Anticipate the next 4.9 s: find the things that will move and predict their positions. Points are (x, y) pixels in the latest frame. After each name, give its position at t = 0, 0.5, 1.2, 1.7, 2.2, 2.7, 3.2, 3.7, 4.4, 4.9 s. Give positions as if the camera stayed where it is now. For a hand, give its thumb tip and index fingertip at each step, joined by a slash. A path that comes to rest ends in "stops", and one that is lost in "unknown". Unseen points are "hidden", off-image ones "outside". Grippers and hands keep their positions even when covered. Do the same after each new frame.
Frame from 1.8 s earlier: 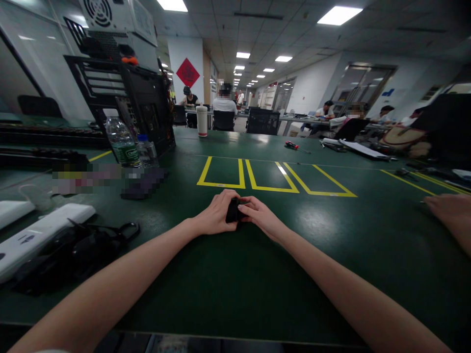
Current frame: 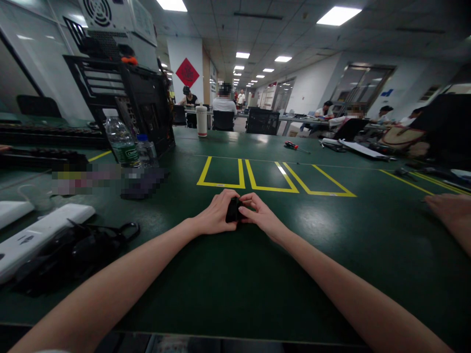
left hand: (236, 223)/(242, 199) (236, 223)/(242, 198) (237, 223)/(244, 197) (238, 228)/(239, 187) (237, 224)/(237, 200) stops

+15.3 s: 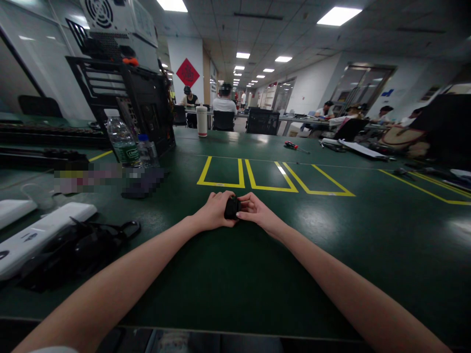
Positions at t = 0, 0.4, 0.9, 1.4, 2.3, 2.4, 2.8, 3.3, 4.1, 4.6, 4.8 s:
right hand: (238, 214)/(239, 202) (238, 210)/(238, 202) (239, 206)/(237, 202) (239, 205)/(237, 201) (240, 209)/(239, 202) (240, 205)/(239, 202) (238, 215)/(240, 202) (238, 213)/(238, 202) (240, 205)/(239, 202) stops

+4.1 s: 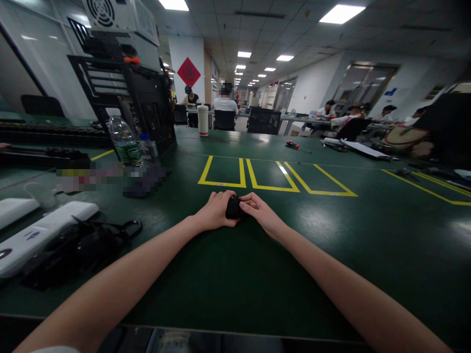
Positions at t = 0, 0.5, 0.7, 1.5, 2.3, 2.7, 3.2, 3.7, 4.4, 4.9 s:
right hand: (242, 204)/(240, 202) (241, 207)/(241, 201) (240, 207)/(239, 200) (240, 214)/(240, 200) (242, 205)/(240, 201) (240, 213)/(240, 202) (240, 207)/(239, 202) stops

